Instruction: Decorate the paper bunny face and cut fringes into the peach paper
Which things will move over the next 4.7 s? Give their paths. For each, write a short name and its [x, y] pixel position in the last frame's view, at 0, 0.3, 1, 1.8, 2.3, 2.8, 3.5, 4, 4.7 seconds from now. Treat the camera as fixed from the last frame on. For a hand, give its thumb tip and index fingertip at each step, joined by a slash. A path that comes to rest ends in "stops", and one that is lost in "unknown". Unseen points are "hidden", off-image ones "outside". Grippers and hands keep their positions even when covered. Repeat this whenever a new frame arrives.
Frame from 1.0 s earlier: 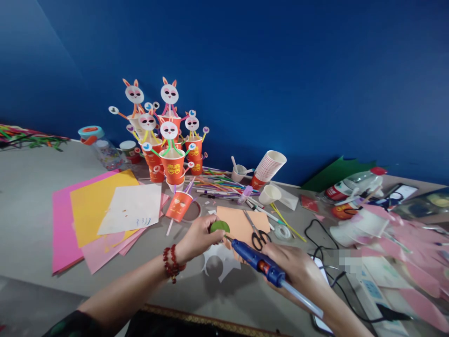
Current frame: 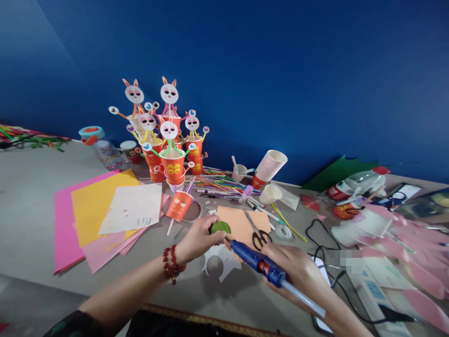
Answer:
blue hot glue gun: [259, 262] [260, 263] [263, 266] [324, 229] [304, 204] [298, 209] stops
green paper bunny face with peach ears: [222, 229] [221, 229] [221, 229] [218, 228] [217, 230] [219, 231] [220, 252] [221, 256] [223, 237]
left hand: [226, 233]/[225, 235] [226, 234]/[225, 235] [226, 235]/[224, 235] [224, 233]/[222, 234] [225, 235]/[220, 235] [227, 237]/[222, 237] [224, 258]/[223, 255] [227, 264]/[225, 262] [218, 230]/[215, 230]
right hand: [263, 263]/[262, 263] [265, 267]/[263, 264] [268, 272]/[266, 266] [300, 229]/[289, 228] [299, 211]/[300, 207] [298, 205]/[297, 204] [228, 255]/[226, 257] [232, 267]/[227, 275] [233, 235]/[236, 234]

